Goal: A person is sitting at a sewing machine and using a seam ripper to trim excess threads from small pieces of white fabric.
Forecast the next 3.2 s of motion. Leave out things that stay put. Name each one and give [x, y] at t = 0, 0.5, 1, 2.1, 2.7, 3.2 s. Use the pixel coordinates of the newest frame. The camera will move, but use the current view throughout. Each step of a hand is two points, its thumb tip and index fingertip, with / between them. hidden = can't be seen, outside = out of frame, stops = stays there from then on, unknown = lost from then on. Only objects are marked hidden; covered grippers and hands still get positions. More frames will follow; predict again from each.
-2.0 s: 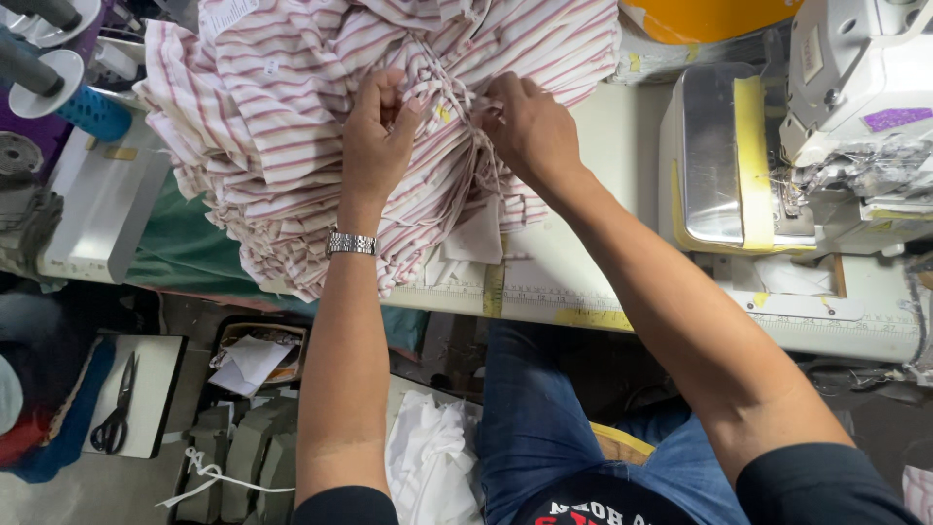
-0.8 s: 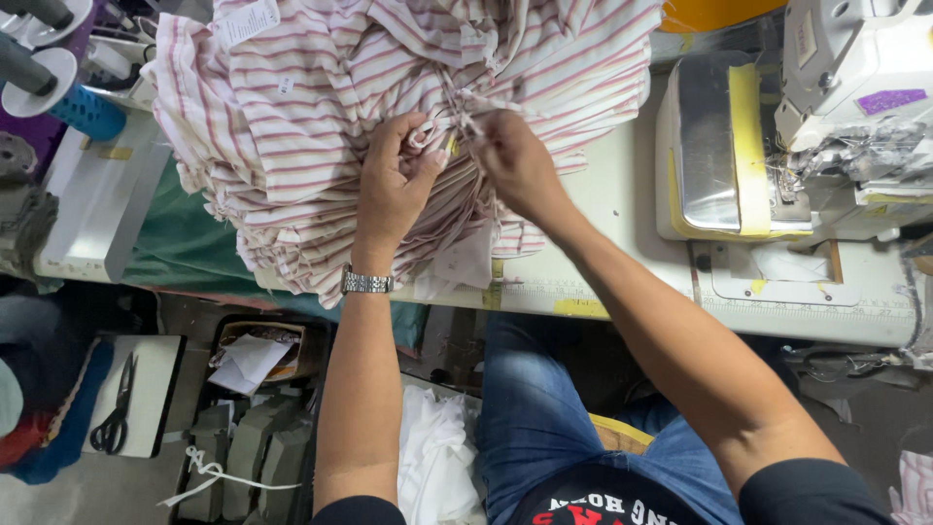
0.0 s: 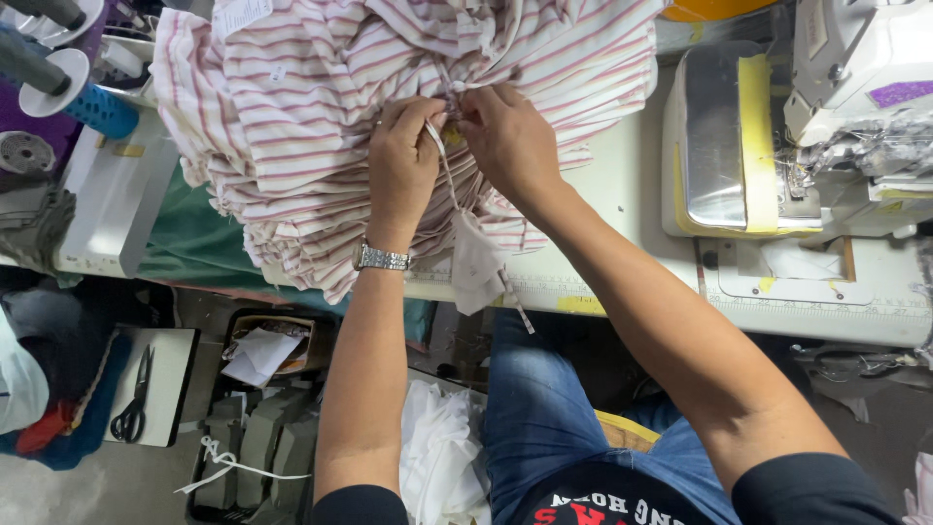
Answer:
striped fabric tie strip: [452, 99] [469, 146] [476, 153] [501, 126] [517, 118] [450, 90]
white fabric tag with string: [475, 265] [453, 234] [459, 239] [452, 268] stops
left hand: [426, 131]/[444, 112] [412, 119]/[427, 110] [410, 120]/[428, 115] [471, 102]/[465, 101] [460, 91]/[437, 77] [416, 78]/[402, 50]
right hand: [462, 133]/[470, 118] [521, 218]/[530, 223] [528, 231]/[521, 241] [563, 170]/[553, 188] [583, 163]/[577, 156] [464, 158]/[465, 117]

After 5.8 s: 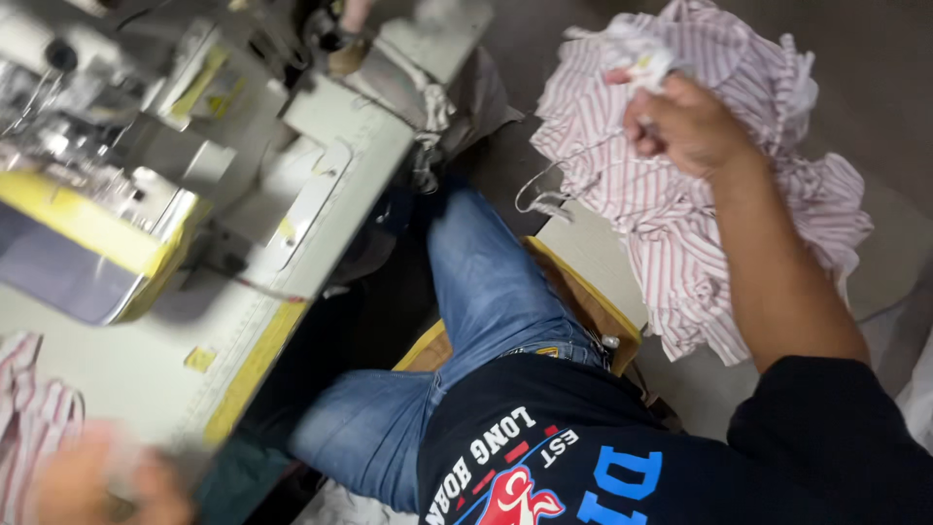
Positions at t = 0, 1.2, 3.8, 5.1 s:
striped fabric tie strip: [569, 163] [397, 308] [554, 143] hidden
white fabric tag with string: [641, 61] [408, 271] outside hidden
left hand: [208, 476]/[187, 481] [394, 293]/[382, 276] [510, 148]/[505, 148] [244, 461]/[229, 433]
right hand: [629, 112]/[611, 91] [465, 264]/[469, 229] outside [515, 295]/[449, 292]

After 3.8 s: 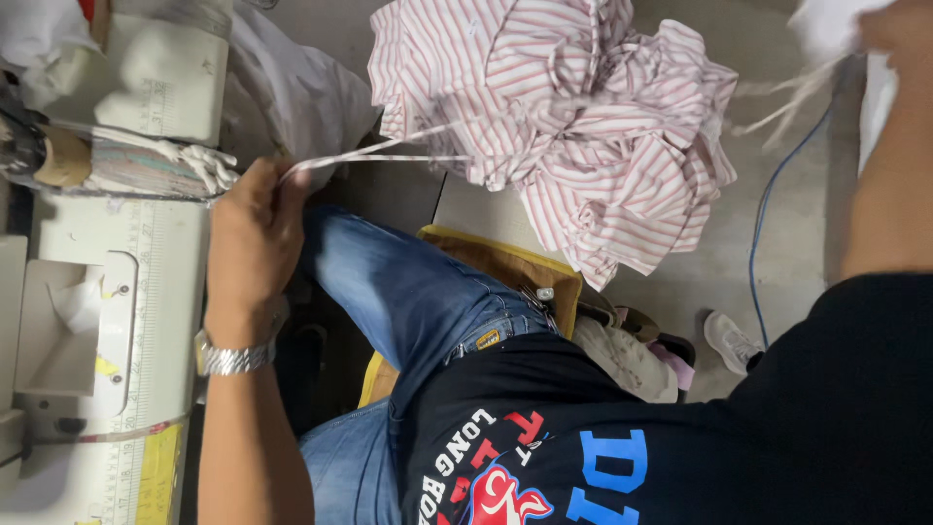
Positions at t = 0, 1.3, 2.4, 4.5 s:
left hand: [306, 182]/[307, 181] outside outside outside
right hand: outside [379, 331]/[298, 361] outside unknown

